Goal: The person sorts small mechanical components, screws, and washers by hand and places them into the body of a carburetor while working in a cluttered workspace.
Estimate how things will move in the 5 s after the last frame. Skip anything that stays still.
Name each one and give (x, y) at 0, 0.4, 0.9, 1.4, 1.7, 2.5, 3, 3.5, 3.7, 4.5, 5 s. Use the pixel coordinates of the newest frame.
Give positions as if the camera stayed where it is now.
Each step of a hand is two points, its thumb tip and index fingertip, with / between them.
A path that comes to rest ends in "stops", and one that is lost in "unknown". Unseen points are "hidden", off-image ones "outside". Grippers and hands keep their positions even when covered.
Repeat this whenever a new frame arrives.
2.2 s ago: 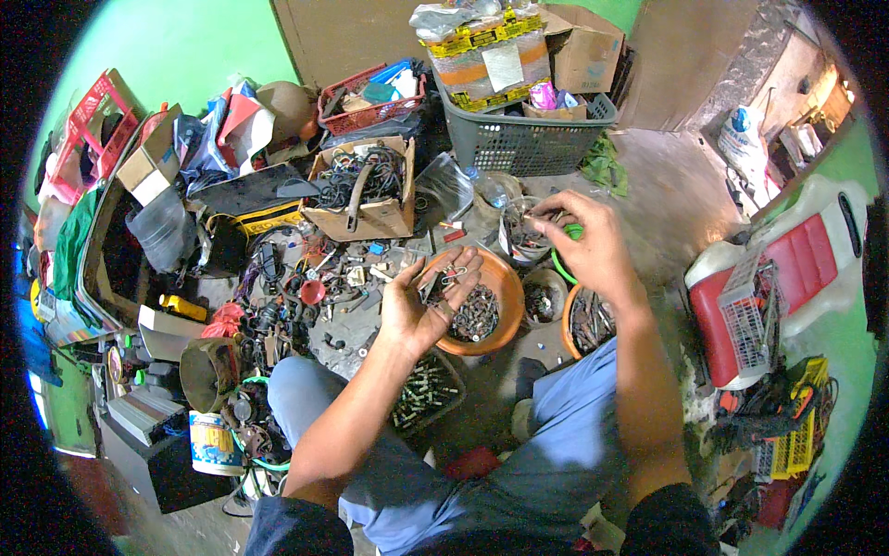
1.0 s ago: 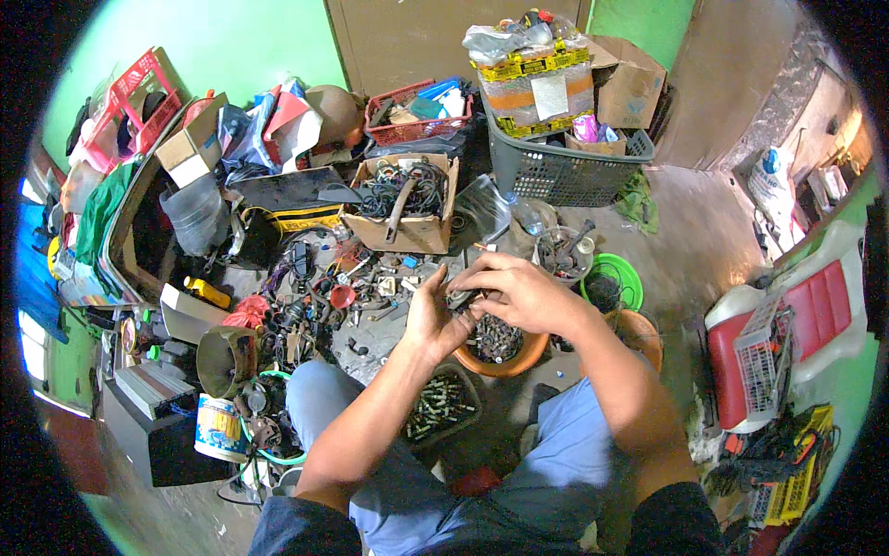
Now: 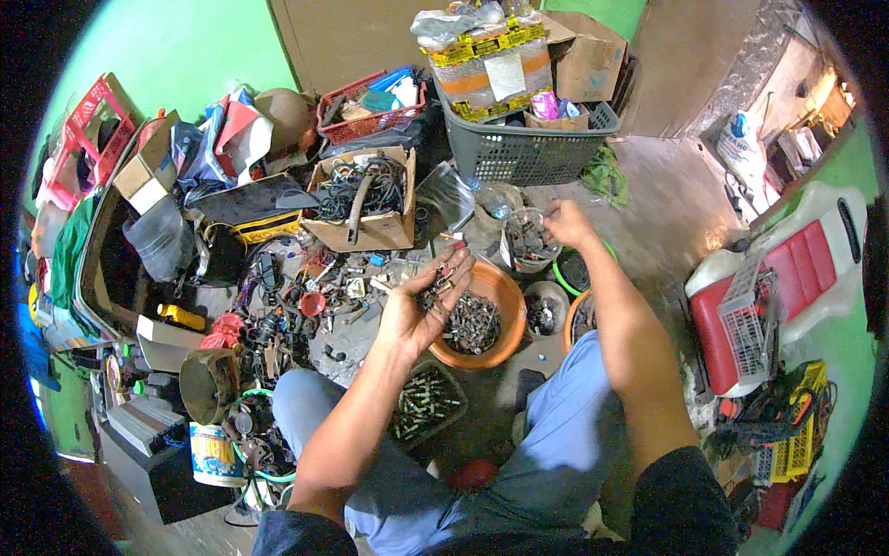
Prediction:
handful of small screws, washers and metal parts: (436, 288) (436, 287) (420, 305) (408, 317) (405, 314) (427, 321) (430, 324) (429, 310) (426, 307) (437, 326) (436, 323)
left hand: (433, 270)/(453, 249) (415, 250)/(458, 249) (383, 262)/(430, 263) (371, 279)/(415, 278) (371, 275)/(412, 268) (394, 280)/(441, 277) (397, 278)/(444, 278) (398, 275)/(439, 274) (393, 275)/(436, 268) (411, 278)/(452, 278) (412, 281)/(452, 278)
right hand: (542, 221)/(543, 219) (517, 211)/(521, 200) (437, 302)/(423, 289) (415, 316)/(411, 302) (432, 295)/(435, 278) (453, 318)/(440, 305) (439, 323)/(435, 310) (453, 308)/(449, 294) (459, 298)/(455, 285) (448, 313)/(436, 302) (444, 320)/(434, 309)

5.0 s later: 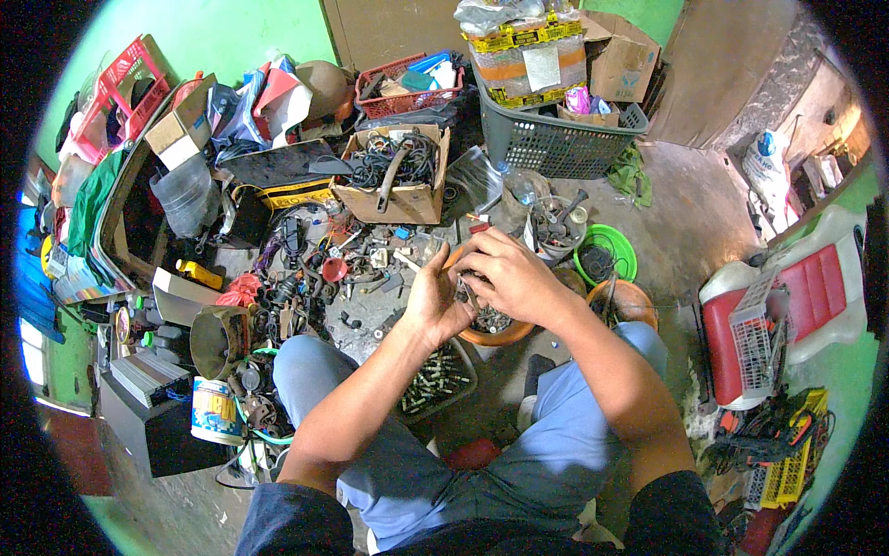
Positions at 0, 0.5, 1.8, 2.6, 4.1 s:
left hand: (444, 244)/(483, 246) (434, 242)/(473, 244) (443, 242)/(468, 233) (442, 241)/(467, 239) (447, 241)/(480, 244)
right hand: (472, 283)/(464, 271) (476, 266)/(476, 251) (490, 270)/(478, 252) (474, 276)/(466, 258) (494, 235)/(484, 227)

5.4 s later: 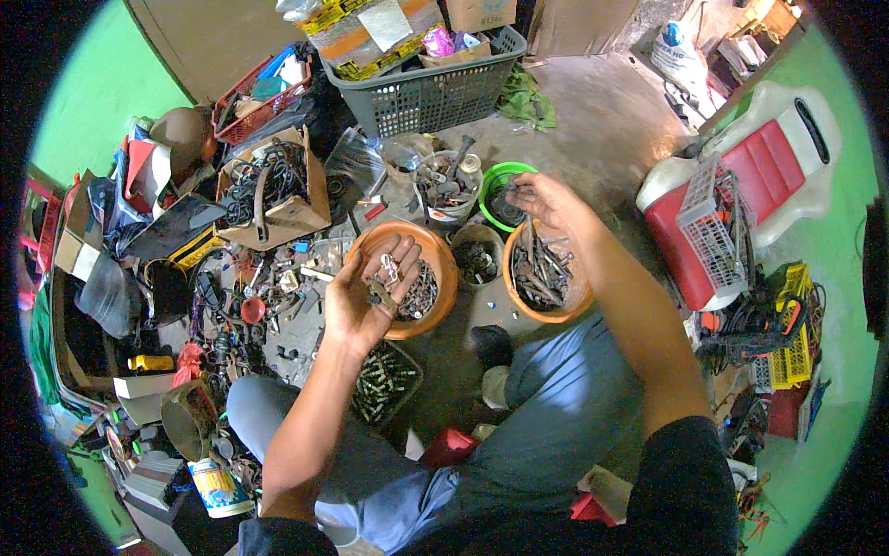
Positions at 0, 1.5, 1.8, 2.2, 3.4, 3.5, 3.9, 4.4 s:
handful of small screws, washers and metal parts: (383, 282) (337, 277) (313, 294) (301, 297) (314, 300) stops
left hand: (357, 252)/(395, 238) (304, 251)/(340, 226) (274, 277)/(312, 245) (259, 281)/(298, 245) (282, 278)/(313, 249) stops
right hand: (518, 177)/(514, 175) (358, 184)/(350, 174) (330, 328)/(321, 299) (319, 321)/(310, 303) (310, 305)/(307, 293) (308, 301)/(307, 288) (309, 296)/(307, 284) (316, 304)/(307, 293)

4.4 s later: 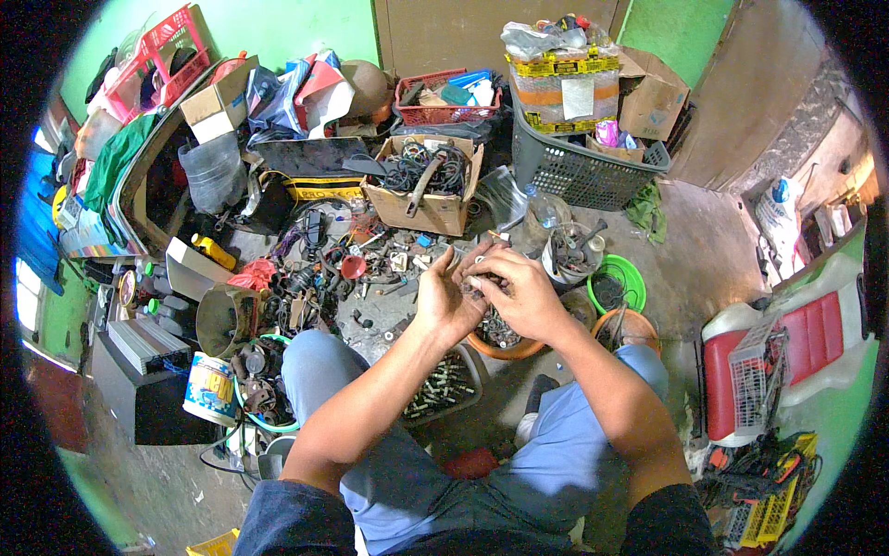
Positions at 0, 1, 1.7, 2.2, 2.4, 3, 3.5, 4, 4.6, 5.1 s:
handful of small screws, washers and metal parts: (469, 282) (473, 280) (474, 277) (477, 274) (478, 280) (461, 271) (471, 277) (495, 270) (533, 286) (522, 277)
small flat metal strip: hidden hidden (480, 280) (482, 277) (484, 280) (463, 274) (482, 277) (569, 206) (606, 258) (595, 257)
left hand: (450, 248)/(491, 240) (454, 248)/(495, 243) (449, 244)/(487, 243) (452, 240)/(495, 238) (456, 242)/(498, 241) (461, 245)/(474, 230) (472, 251)/(484, 233) (496, 247)/(509, 232) (540, 267)/(547, 265) (524, 259)/(535, 258)
right hand: (480, 283)/(477, 271) (480, 291)/(480, 277) (495, 259)/(487, 250) (498, 273)/(495, 262) (497, 274)/(496, 263) (542, 245)/(543, 237) (493, 285)/(501, 275) (586, 203)/(588, 204) (611, 255)/(614, 259) (598, 254)/(599, 254)

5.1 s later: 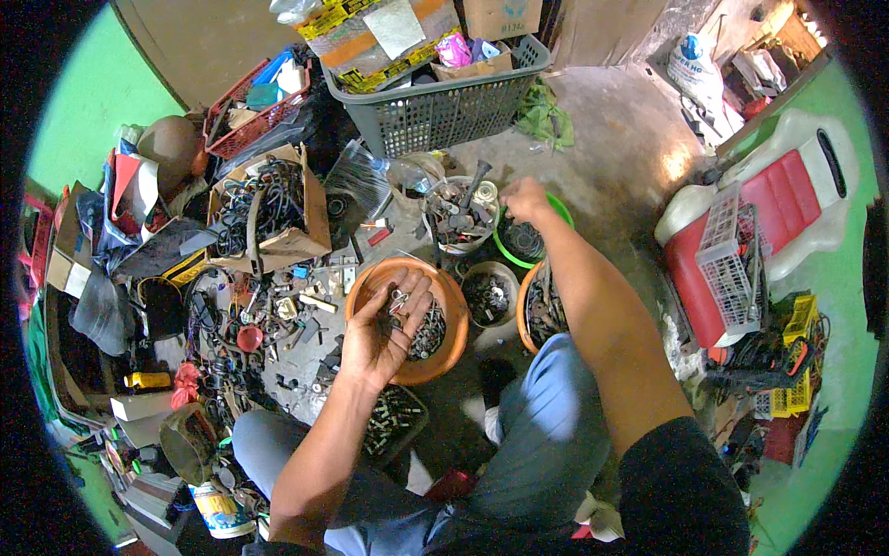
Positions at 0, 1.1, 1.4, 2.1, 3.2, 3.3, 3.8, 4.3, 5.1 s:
handful of small screws, washers and metal parts: (394, 307) (334, 343) (323, 352) (325, 340) (386, 297) (383, 297) (360, 309) (324, 343) (355, 355)
small silver washer: hidden (331, 315) (318, 325) (321, 316) (389, 277) (385, 279) (367, 290) (318, 317) (436, 285)
left hand: (384, 286)/(404, 270) (277, 318)/(336, 284) (265, 326)/(323, 292) (268, 319)/(323, 282) (372, 265)/(395, 245) (370, 267)/(392, 246) (345, 299)/(376, 264) (304, 325)/(319, 311) (341, 328)/(363, 306)
right hand: (501, 198)/(504, 196) (359, 363)/(332, 338) (350, 363)/(321, 344) (336, 332)/(325, 320) (479, 199)/(480, 205) (476, 203)/(478, 207) (442, 196)/(447, 187) (330, 315)/(322, 298) (441, 291)/(457, 275)

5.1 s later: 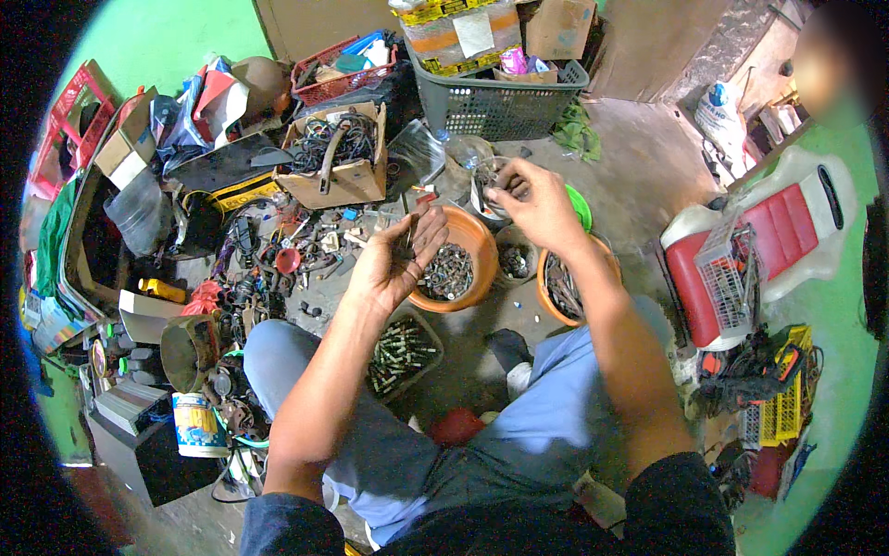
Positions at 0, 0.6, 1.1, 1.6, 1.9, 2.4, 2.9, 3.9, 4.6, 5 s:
handful of small screws, washers and metal parts: (408, 245) (439, 254) (452, 238) (444, 234) (438, 235) (432, 237) (422, 234) (435, 235) (419, 228) (394, 230)
small dark metal part: hidden hidden hidden hidden (448, 238) (445, 239) (456, 223) (505, 171) hidden hidden
left hand: (406, 216)/(425, 207) (447, 236)/(459, 221) (428, 205)/(463, 205) (420, 205)/(455, 200) (409, 205)/(448, 198) (402, 204)/(447, 199) (395, 201)/(441, 193) (442, 222)/(446, 209) (415, 203)/(436, 199) (361, 193)/(414, 196)
right hand: (491, 195)/(503, 188) (530, 236)/(532, 233) (490, 220)/(487, 208) (459, 248)/(461, 218) (451, 252)/(450, 225) (446, 246)/(443, 229) (453, 231)/(450, 224) (503, 171)/(507, 174) (450, 183)/(446, 177) (418, 213)/(409, 196)

